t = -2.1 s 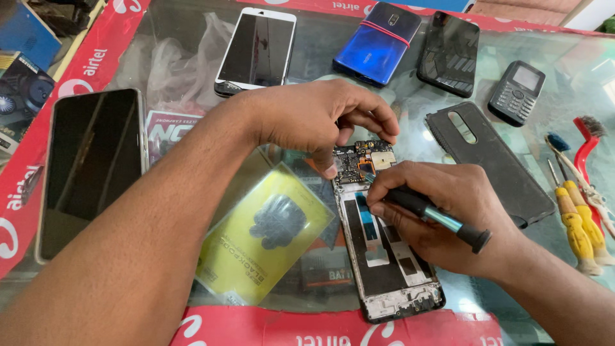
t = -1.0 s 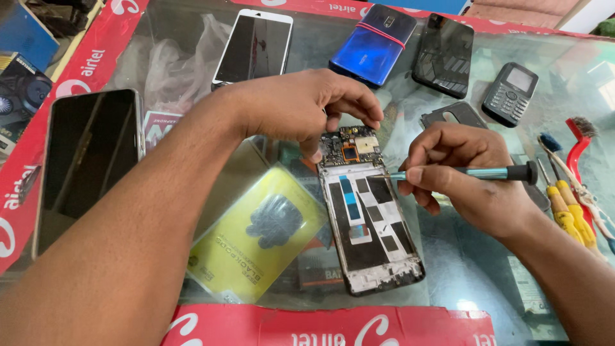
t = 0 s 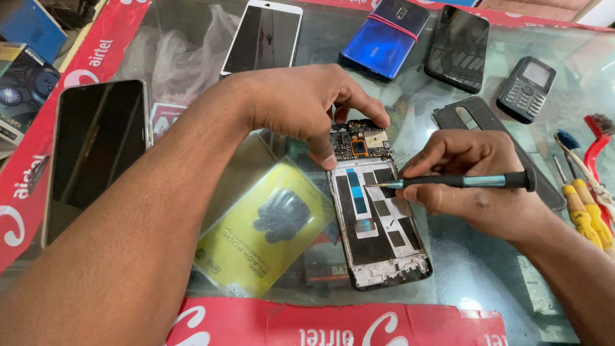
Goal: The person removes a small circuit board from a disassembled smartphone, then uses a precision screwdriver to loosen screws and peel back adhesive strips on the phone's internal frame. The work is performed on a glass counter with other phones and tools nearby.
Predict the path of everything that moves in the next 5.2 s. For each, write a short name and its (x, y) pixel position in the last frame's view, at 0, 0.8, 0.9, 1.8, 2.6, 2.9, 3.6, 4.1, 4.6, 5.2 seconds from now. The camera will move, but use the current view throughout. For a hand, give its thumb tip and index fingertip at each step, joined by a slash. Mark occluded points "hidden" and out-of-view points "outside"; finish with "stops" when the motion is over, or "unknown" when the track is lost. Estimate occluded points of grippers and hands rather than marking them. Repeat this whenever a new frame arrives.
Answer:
right hand: (415, 192)/(414, 178) (416, 187)/(417, 175) (413, 190)/(415, 177) (417, 195)/(421, 186) (414, 191)/(416, 182) (412, 195)/(414, 184) (416, 201)/(421, 190) (414, 197)/(420, 188) (413, 192)/(415, 182) (414, 193)/(417, 183)

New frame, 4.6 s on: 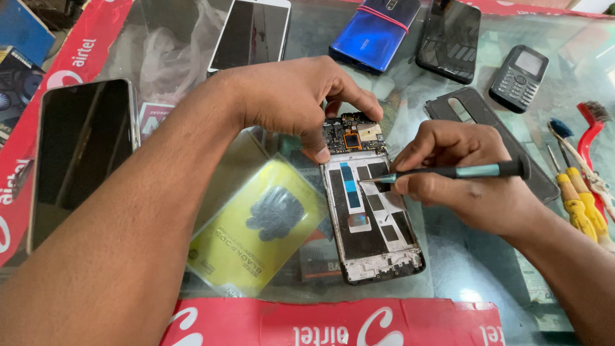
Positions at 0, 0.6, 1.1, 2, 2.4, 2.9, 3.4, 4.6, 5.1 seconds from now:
left hand: (319, 162)/(378, 117) (315, 161)/(375, 118) (326, 167)/(396, 117) (318, 163)/(381, 117) stops

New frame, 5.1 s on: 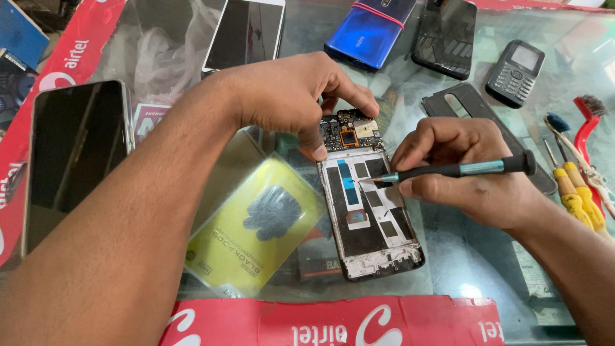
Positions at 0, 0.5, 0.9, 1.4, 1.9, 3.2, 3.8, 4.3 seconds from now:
black and teal precision screwdriver: (454, 170) (454, 174) (455, 176) (457, 175) (466, 164) (434, 168) (452, 156) (424, 192)
left hand: (313, 160)/(374, 112) (311, 160)/(374, 112) (311, 162)/(380, 113) (314, 160)/(372, 113) (316, 161)/(378, 114) (323, 163)/(387, 115) (320, 160)/(378, 117) (325, 163)/(386, 117)
right hand: (408, 193)/(413, 177) (409, 193)/(413, 179) (412, 194)/(415, 182) (413, 193)/(417, 183) (415, 188)/(418, 175) (395, 177)/(394, 163) (407, 144)/(392, 141) (380, 197)/(375, 174)

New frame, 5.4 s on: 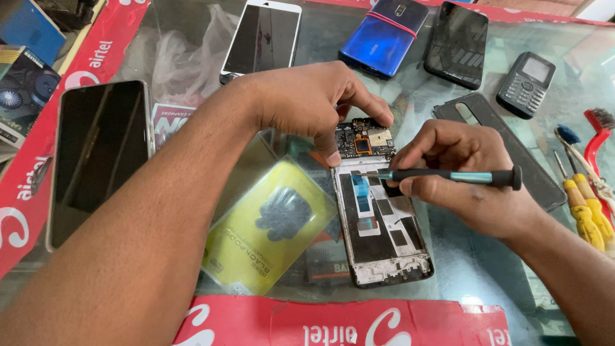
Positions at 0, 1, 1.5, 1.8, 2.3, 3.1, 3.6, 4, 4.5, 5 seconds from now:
black and teal precision screwdriver: (444, 176) (442, 191) (442, 186) (425, 191) (421, 185) (412, 191) (440, 205) (484, 174) (460, 150) (454, 159)
blue adhesive strip: (361, 191) (361, 193) (361, 191) (356, 188) (356, 185) (352, 189) (369, 227) (379, 330) stops
disassembled smartphone frame with circuit board: (380, 203) (379, 203) (377, 202) (373, 200) (372, 193) (358, 198) (356, 197) (364, 195) stops
left hand: (332, 167)/(393, 124) (325, 168)/(389, 125) (326, 169)/(388, 124) (320, 165)/(382, 123) (321, 163)/(383, 119) (315, 163)/(375, 123) (313, 165)/(373, 123) (317, 161)/(379, 122) (316, 161)/(381, 122) (316, 162)/(375, 118)
right hand: (410, 185)/(408, 170) (401, 204)/(391, 187) (394, 192)/(379, 190) (365, 194)/(370, 180) (361, 187)/(371, 172) (354, 198)/(361, 186) (365, 235)/(375, 216) (416, 200)/(419, 180) (421, 157)/(420, 143) (409, 156)/(401, 152)

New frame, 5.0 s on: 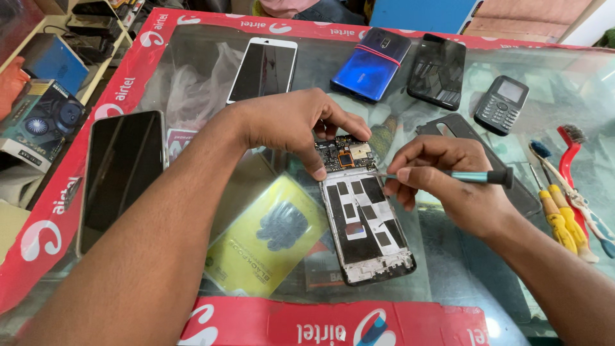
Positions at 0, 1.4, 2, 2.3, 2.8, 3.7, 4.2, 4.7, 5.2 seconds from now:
black and teal precision screwdriver: (445, 176) (422, 178) (417, 180) (418, 183) (417, 181) (418, 180) (424, 175) stops
left hand: (316, 181)/(369, 139) (316, 177)/(374, 141) (318, 178)/(378, 141) (321, 178)/(381, 140) (319, 179)/(378, 140) (321, 180)/(382, 142) stops
right hand: (403, 173)/(395, 170) (385, 190)/(390, 180) (381, 188)/(384, 178) (382, 191)/(383, 182) (380, 189)/(384, 181) (381, 188)/(385, 180) (383, 187)/(388, 179) (385, 189)/(392, 184) (385, 189)/(387, 180)

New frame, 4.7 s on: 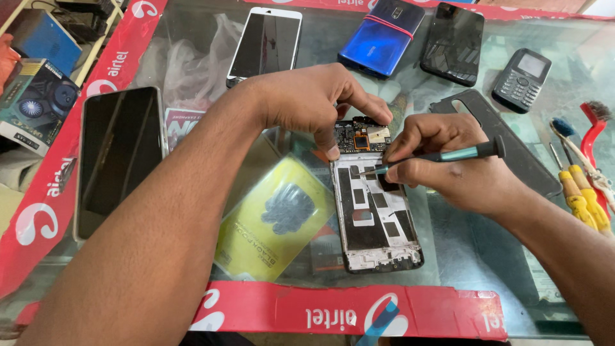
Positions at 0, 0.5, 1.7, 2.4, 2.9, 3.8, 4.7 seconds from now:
right hand: (392, 170)/(399, 164) (391, 169)/(394, 160) (396, 168)/(401, 159) (397, 174)/(406, 167) (395, 167)/(403, 157) (399, 177)/(409, 169) (404, 175)/(410, 167)

